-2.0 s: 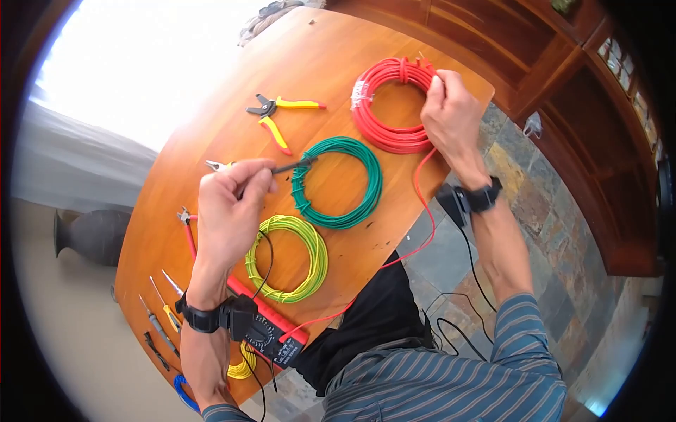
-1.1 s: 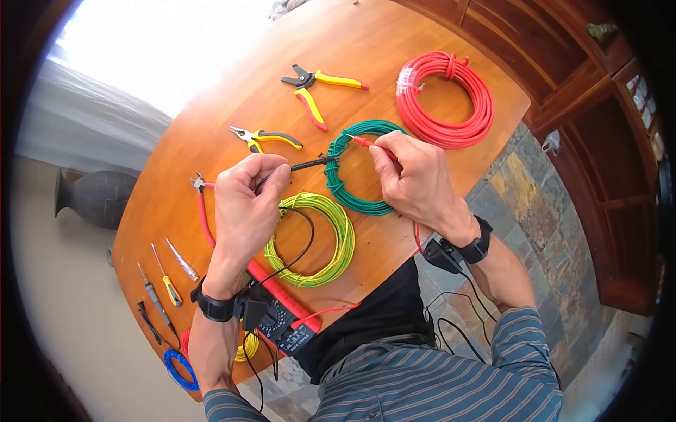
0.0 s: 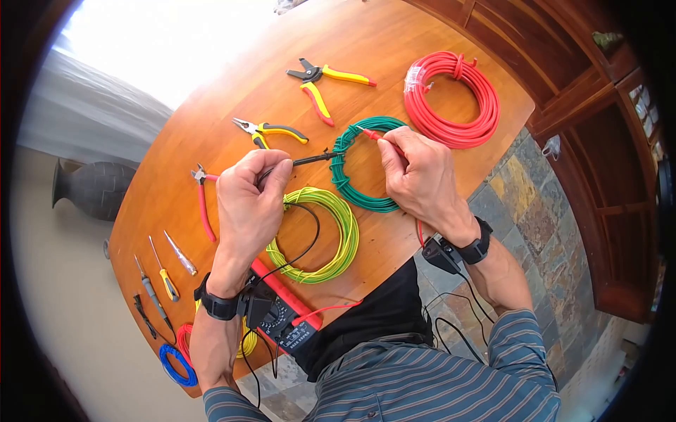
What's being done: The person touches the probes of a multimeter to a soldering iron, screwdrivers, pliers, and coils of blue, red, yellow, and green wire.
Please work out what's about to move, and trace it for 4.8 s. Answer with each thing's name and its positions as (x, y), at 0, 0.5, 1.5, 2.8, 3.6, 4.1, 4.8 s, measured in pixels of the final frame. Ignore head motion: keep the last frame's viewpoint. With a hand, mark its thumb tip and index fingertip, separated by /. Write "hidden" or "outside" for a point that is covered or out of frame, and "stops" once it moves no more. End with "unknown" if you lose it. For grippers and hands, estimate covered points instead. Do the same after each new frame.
black multimeter probe: (302, 161) (249, 216) (228, 244) (237, 239) (209, 323) (201, 357) (199, 343)
red multimeter probe: (380, 139) (375, 154) (318, 233) (304, 214) (251, 275) (224, 326) (231, 317)
left hand: (287, 163)/(287, 164) (230, 221)/(231, 220) (206, 257)/(208, 249) (224, 243)/(225, 240) unknown
right hand: (383, 143)/(389, 146) (374, 155)/(376, 155) (322, 243)/(335, 243) (308, 222)/(315, 221) (261, 281)/(257, 277) (238, 329)/(226, 326) (244, 321)/(236, 320)

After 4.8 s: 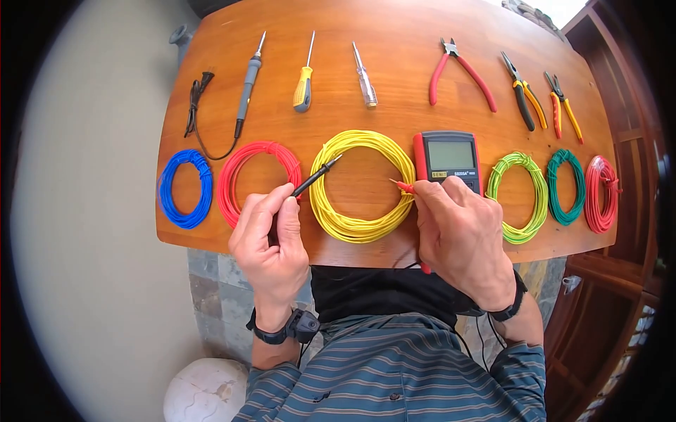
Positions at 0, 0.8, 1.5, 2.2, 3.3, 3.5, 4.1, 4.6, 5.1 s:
black multimeter probe: (306, 184) (307, 179) (263, 189) (242, 177) (244, 174) (244, 174) (211, 188) (189, 200) (162, 189)
red multimeter probe: (409, 189) (411, 188) (410, 186) (294, 171) (316, 206) (314, 206) (312, 209) (299, 202) (191, 161)
left hand: (290, 199)/(288, 186) (291, 193)/(289, 182) (245, 210)/(243, 195) (228, 195)/(228, 183) (231, 191)/(231, 179) (232, 191)/(231, 179) unknown
right hand: (424, 205)/(423, 197) (425, 206)/(425, 198) (426, 207)/(423, 196) (329, 200)/(322, 174) (347, 227)/(343, 207) (345, 233)/(340, 211) (342, 235)/(339, 214) (334, 228)/(322, 204) (207, 163)/(217, 161)

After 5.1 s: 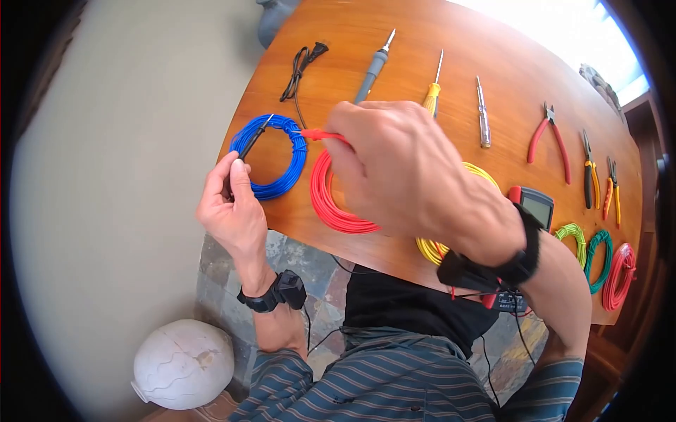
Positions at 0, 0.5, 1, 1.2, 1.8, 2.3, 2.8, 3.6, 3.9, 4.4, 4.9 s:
black multimeter probe: (246, 149) (257, 149) (248, 145) (251, 146) (331, 35) (361, 40) (370, 36) (419, 61) (455, 63) (457, 71) (466, 66)
red multimeter probe: (322, 135) (299, 132) (294, 128) (296, 129) (398, 30) (405, 39) (415, 30) (460, 55) (487, 73) (490, 82) (511, 70)
left hand: (236, 161)/(235, 153) (248, 159)/(246, 154) (237, 156)/(237, 152) (240, 157)/(239, 153) (310, 37)/(316, 36) (349, 36)/(351, 36) (355, 34)/(358, 33) (404, 57)/(406, 56) (443, 57)/(444, 57) (445, 65)/(446, 64) (454, 63)/(455, 61)
right hand: (344, 145)/(354, 147) (311, 134)/(326, 140) (309, 136)/(321, 138) (319, 144)/(321, 142) (408, 35)/(404, 37) (418, 49)/(410, 43) (428, 34)/(422, 29) (477, 58)/(467, 54) (501, 77)/(493, 73) (507, 88)/(495, 81) (525, 76)/(516, 70)

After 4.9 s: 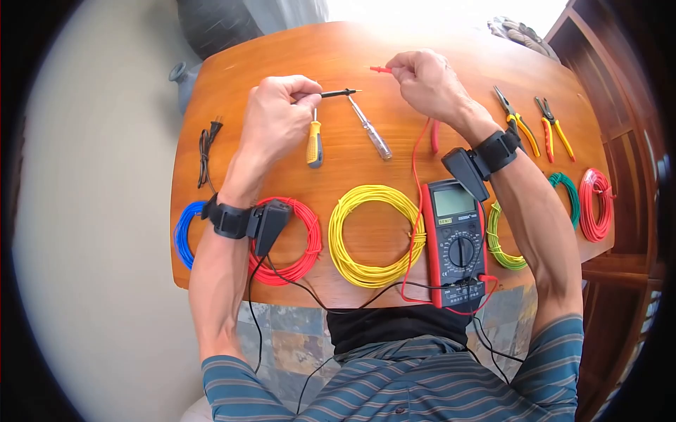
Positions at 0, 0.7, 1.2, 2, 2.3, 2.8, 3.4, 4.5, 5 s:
black multimeter probe: (331, 94) (432, 86) (445, 83) (506, 104) (509, 108) (545, 109) (545, 115) hidden hidden
red multimeter probe: (384, 70) (466, 98) (487, 87) (522, 121) (520, 122) (562, 118) (558, 125) hidden (532, 280)
left hand: (316, 98)/(320, 94) (421, 83)/(419, 84) (432, 78)/(429, 81) (499, 98)/(493, 98) (504, 104)/(495, 104) (542, 105)/(533, 100) (540, 114)/(533, 111) (545, 47)/(531, 49) unknown
right hand: (399, 68)/(392, 65) (476, 102)/(468, 103) (498, 94)/(489, 94) (527, 126)/(523, 129) (526, 132)/(523, 134) (562, 120)/(557, 124) (550, 127)/(552, 135) unknown

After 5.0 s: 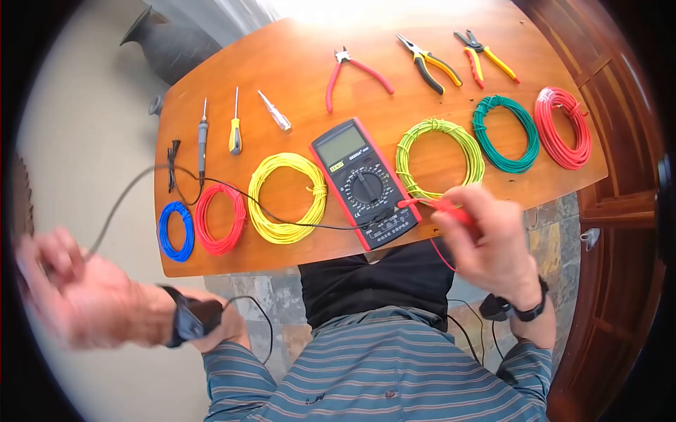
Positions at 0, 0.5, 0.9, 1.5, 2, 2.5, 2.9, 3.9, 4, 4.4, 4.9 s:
black multimeter probe: hidden (129, 376) (253, 356) (375, 142) (564, 100) (553, 96) (556, 104) (489, 98) (485, 93) (481, 101) (479, 101)
red multimeter probe: (452, 212) (397, 242) (542, 182) (623, 178) (593, 122) (589, 123) (590, 123) (530, 116) (521, 113) stops
left hand: (29, 252)/(42, 244) (99, 296)/(91, 276) (277, 320)/(267, 307) (395, 165)/(367, 176) (557, 96)/(549, 95) (548, 95)/(542, 94) (550, 103)/(545, 101) (481, 94)/(475, 92) (477, 89)/(472, 87) (472, 99)/(467, 95) (467, 95)/(465, 90)
right hand: (438, 225)/(446, 206) (391, 252)/(401, 232) (546, 190)/(524, 190) (622, 188)/(612, 177) (595, 126)/(590, 127) (591, 124)/(587, 128) (593, 124)/(587, 128) (538, 125)/(533, 118) (530, 123)/(525, 113) (524, 122)/(519, 108) (525, 121)/(520, 109)

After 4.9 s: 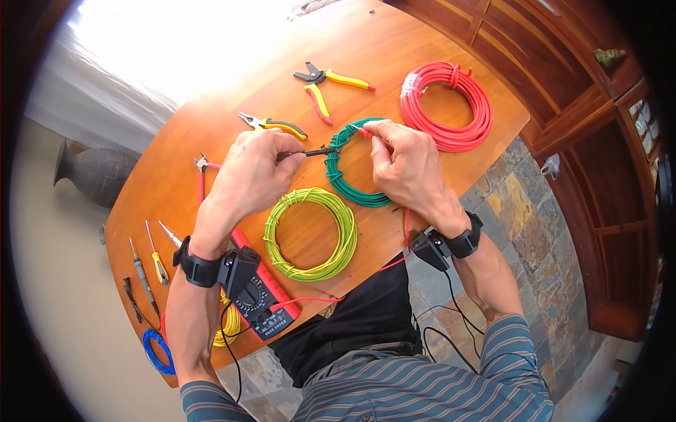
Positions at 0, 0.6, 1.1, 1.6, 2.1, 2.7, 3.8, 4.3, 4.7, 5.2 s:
black multimeter probe: (314, 153) (312, 155) (314, 157) (312, 155) (284, 158) (100, 370) (235, 271) (247, 239) stops
red multimeter probe: (365, 133) (365, 133) (365, 133) (366, 134) (367, 132) (322, 161) (297, 196) (292, 206) stops
left hand: (296, 157)/(296, 151) (296, 161)/(295, 156) (297, 163)/(295, 160) (295, 160)/(293, 158) (272, 165)/(270, 158) (105, 399)/(95, 384) (234, 286)/(227, 278) (246, 253)/(240, 248) stops
right hand: (377, 140)/(369, 128) (378, 139)/(368, 126) (378, 138)/(369, 126) (377, 138)/(369, 126) (376, 136)/(368, 125) (331, 167)/(318, 154) (304, 201)/(304, 196) (301, 212)/(296, 204) stops

